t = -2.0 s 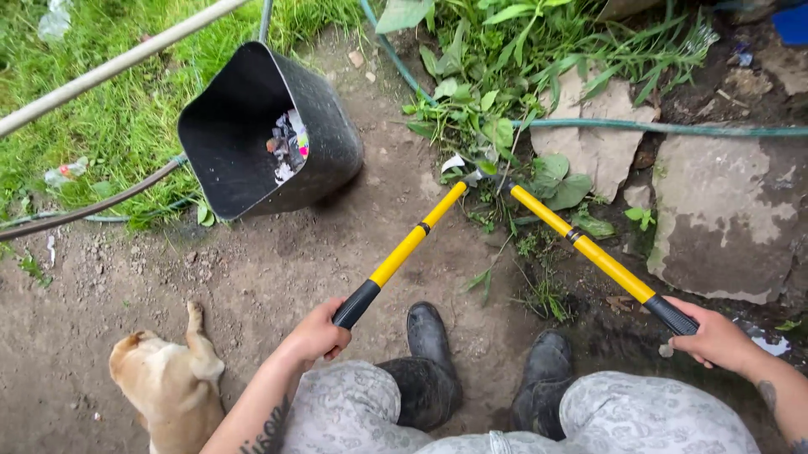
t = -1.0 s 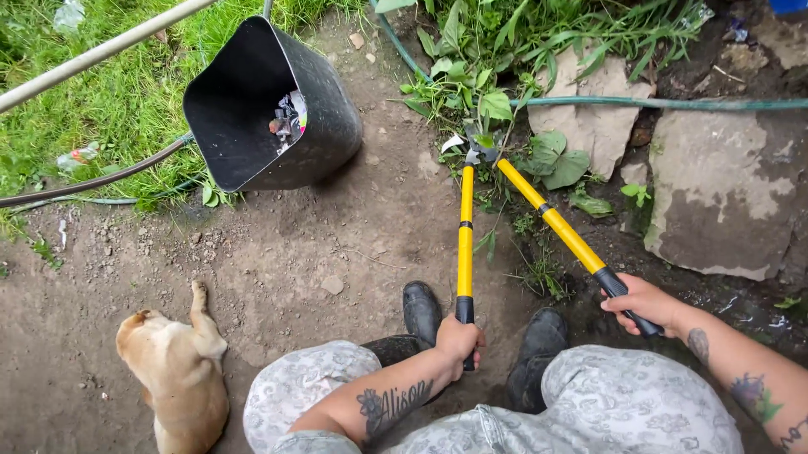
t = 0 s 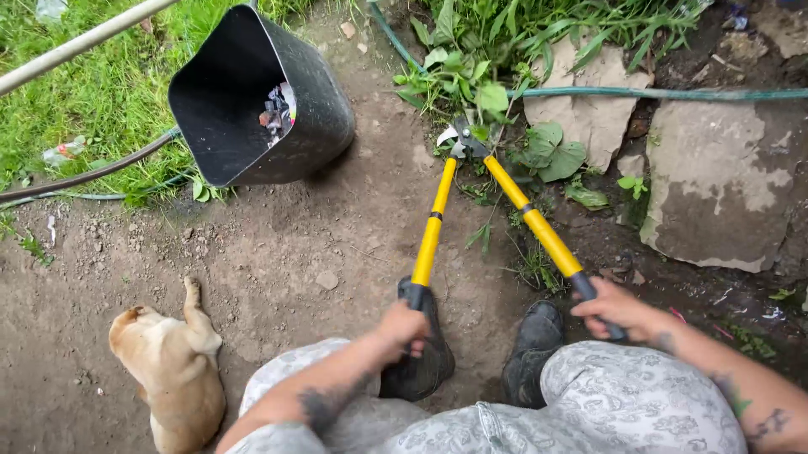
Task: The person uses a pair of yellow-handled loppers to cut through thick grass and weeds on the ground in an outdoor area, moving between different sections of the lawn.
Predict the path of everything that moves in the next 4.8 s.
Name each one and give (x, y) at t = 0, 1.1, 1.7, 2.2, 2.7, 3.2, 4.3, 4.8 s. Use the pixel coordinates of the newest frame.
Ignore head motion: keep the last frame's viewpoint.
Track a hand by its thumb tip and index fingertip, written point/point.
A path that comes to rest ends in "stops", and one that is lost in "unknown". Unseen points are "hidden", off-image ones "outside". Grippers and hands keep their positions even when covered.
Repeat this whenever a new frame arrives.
yellow-handled loppers: (468, 148) (487, 179) (455, 165) (455, 189) (477, 237) (465, 231) (436, 172) (457, 245)
left hand: (421, 327)/(416, 314) (500, 387)/(489, 377) (426, 332)/(414, 330) (406, 409)/(391, 401) outside/(388, 447) (347, 434)/(345, 417) (400, 360)/(387, 355) outside/(300, 439)
right hand: (581, 309)/(585, 296) (613, 356)/(614, 341) (594, 329)/(602, 323) (575, 416)/(579, 409) outside (627, 451)/(630, 435) (521, 356)/(530, 352) outside/(658, 439)

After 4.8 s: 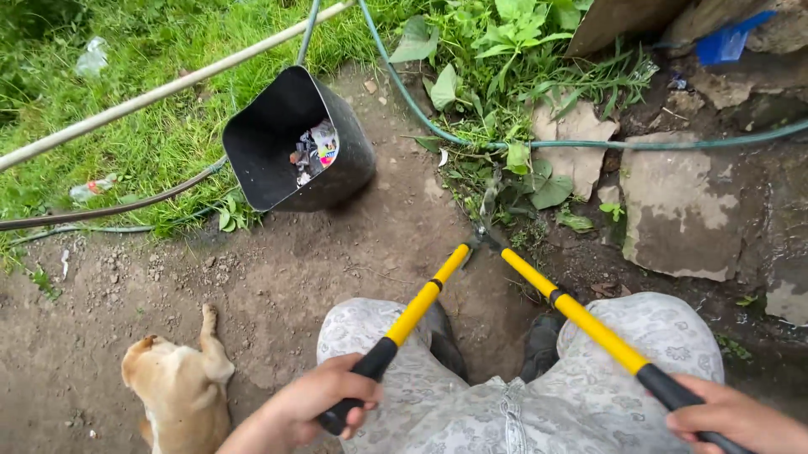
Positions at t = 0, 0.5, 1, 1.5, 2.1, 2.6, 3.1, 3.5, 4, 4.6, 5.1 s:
yellow-handled loppers: (484, 237) (478, 118) (469, 101) (507, 89) (500, 78) (525, 40) (497, 63) (489, 66) (512, 54) (496, 64) (412, 52)
left hand: (381, 391)/(376, 381) (383, 219)/(379, 216) (449, 222)/(443, 217) (405, 197)/(403, 193) (401, 204)/(402, 198) (458, 145)/(456, 143) (427, 199)/(427, 193) (376, 245)/(381, 227) (419, 168)/(418, 164) (436, 205)/(437, 192) (413, 272)/(399, 250)
right hand: (668, 418)/(654, 395) (619, 206)/(621, 204) (530, 216)/(537, 210) (611, 206)/(613, 198) (600, 218)/(599, 194) (571, 153)/(574, 147) (533, 210)/(539, 187) (602, 257)/(606, 217) (591, 171)/(588, 156) (528, 226)/(532, 200) (513, 245)/(512, 199)

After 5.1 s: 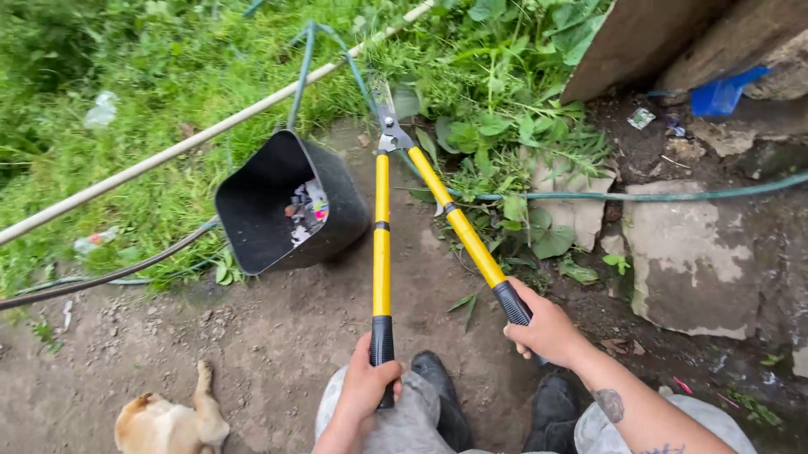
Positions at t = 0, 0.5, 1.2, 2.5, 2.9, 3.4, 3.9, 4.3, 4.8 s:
yellow-handled loppers: (393, 136) (430, 201) (448, 125) (443, 97) (439, 104) (456, 68) (447, 82) (475, 95) (480, 70)
left hand: (401, 364)/(387, 336) (412, 393)/(404, 367) (336, 307)/(332, 292) (338, 229)/(337, 223) (408, 213)/(403, 207) (367, 191)/(364, 188) (356, 204)/(358, 195) (337, 161)/(340, 157) (374, 142)/(374, 140)
right hand: (507, 332)/(504, 278) (529, 374)/(528, 364) (691, 248)/(676, 230) (645, 199)/(642, 184) (489, 235)/(498, 230) (592, 192)/(591, 179) (522, 238)/(531, 222) (551, 266)/(556, 251) (526, 201)/(533, 198)

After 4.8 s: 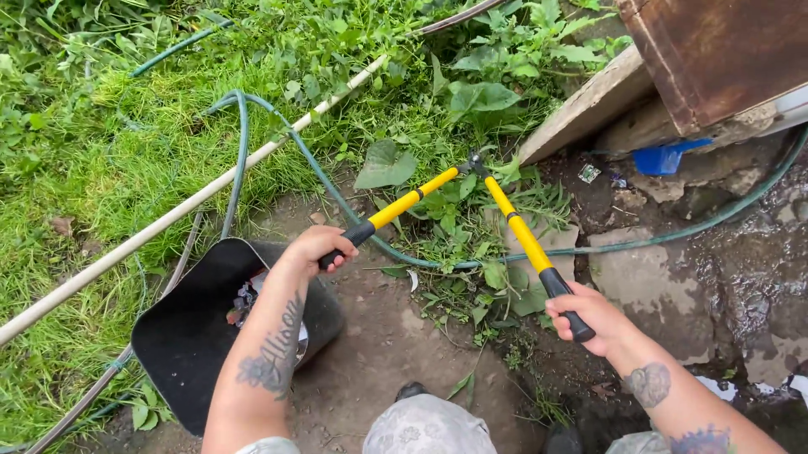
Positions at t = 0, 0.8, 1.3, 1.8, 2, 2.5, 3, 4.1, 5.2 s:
yellow-handled loppers: (473, 165) (413, 258) (475, 242) (467, 235) (467, 272) (479, 251) (489, 277) (500, 230) (436, 232)
left hand: (357, 248)/(355, 244) (370, 442)/(361, 424) (349, 370)/(343, 366) (408, 399)/(400, 391) (320, 441)/(314, 430) (378, 379)/(368, 381) (480, 448)/(458, 435) (496, 437)/(481, 432) (413, 383)/(405, 381)
right hand: (546, 301)/(550, 295) (491, 427)/(485, 389) (640, 334)/(618, 306) (547, 398)/(544, 375) (674, 390)/(639, 342) (607, 351)/(592, 321) (570, 443)/(572, 431) (593, 421)/(584, 401) (593, 312)/(577, 293)

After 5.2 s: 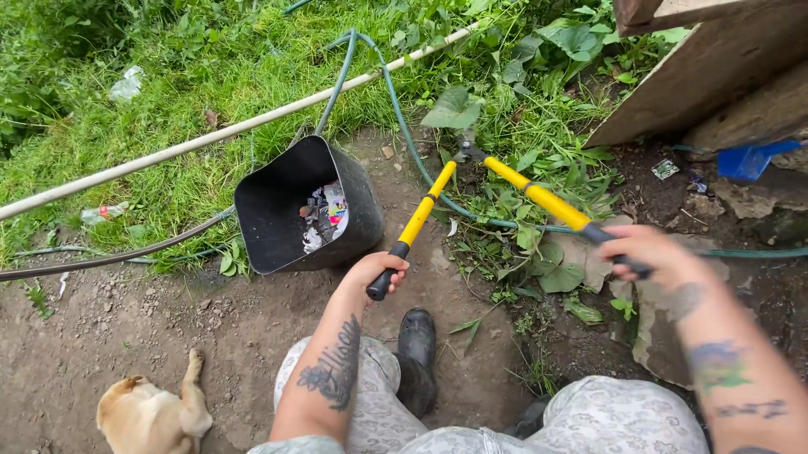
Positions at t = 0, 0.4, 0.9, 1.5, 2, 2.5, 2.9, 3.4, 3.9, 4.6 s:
yellow-handled loppers: (466, 153) (467, 172) (460, 166) (477, 145) (526, 134) (510, 138) (539, 116) (538, 90) (533, 93) (569, 60)
left hand: (413, 268)/(407, 266) (443, 288)/(437, 286) (446, 270)/(440, 269) (452, 253)/(447, 252) (432, 229)/(437, 231) (437, 227)/(438, 228) (428, 173)/(432, 180) (459, 146)/(460, 149) (428, 178)/(426, 174) (429, 115)/(433, 106)
right hand: (587, 259)/(582, 243) (561, 310)/(560, 295) (510, 305)/(517, 296) (521, 283)/(529, 272) (645, 260)/(640, 238) (596, 290)/(597, 263) (648, 248)/(646, 229) (558, 201)/(564, 199) (527, 239)/(540, 220) (568, 219)/(589, 196)

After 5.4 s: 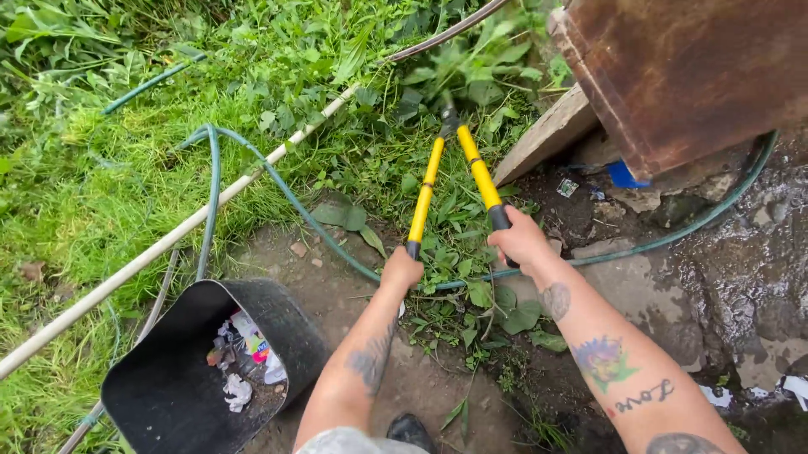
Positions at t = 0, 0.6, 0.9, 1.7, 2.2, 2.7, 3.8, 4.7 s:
yellow-handled loppers: (449, 122) (401, 194) (392, 187) (333, 216) (336, 221) (305, 182) (373, 139) (441, 149)
left hand: (415, 266)/(407, 258) (332, 374)/(323, 352) (342, 327)/(334, 316) (276, 451)/(266, 417) (276, 411)/(267, 393) (283, 334)/(275, 331) (338, 268)/(331, 265) (365, 281)/(366, 273)
right hand: (490, 239)/(492, 223) (587, 297)/(564, 259) (525, 269)/(511, 244) (548, 291)/(522, 259) (498, 340)/(483, 302) (429, 296)/(417, 273) (501, 227)/(489, 207) (566, 259)/(560, 226)

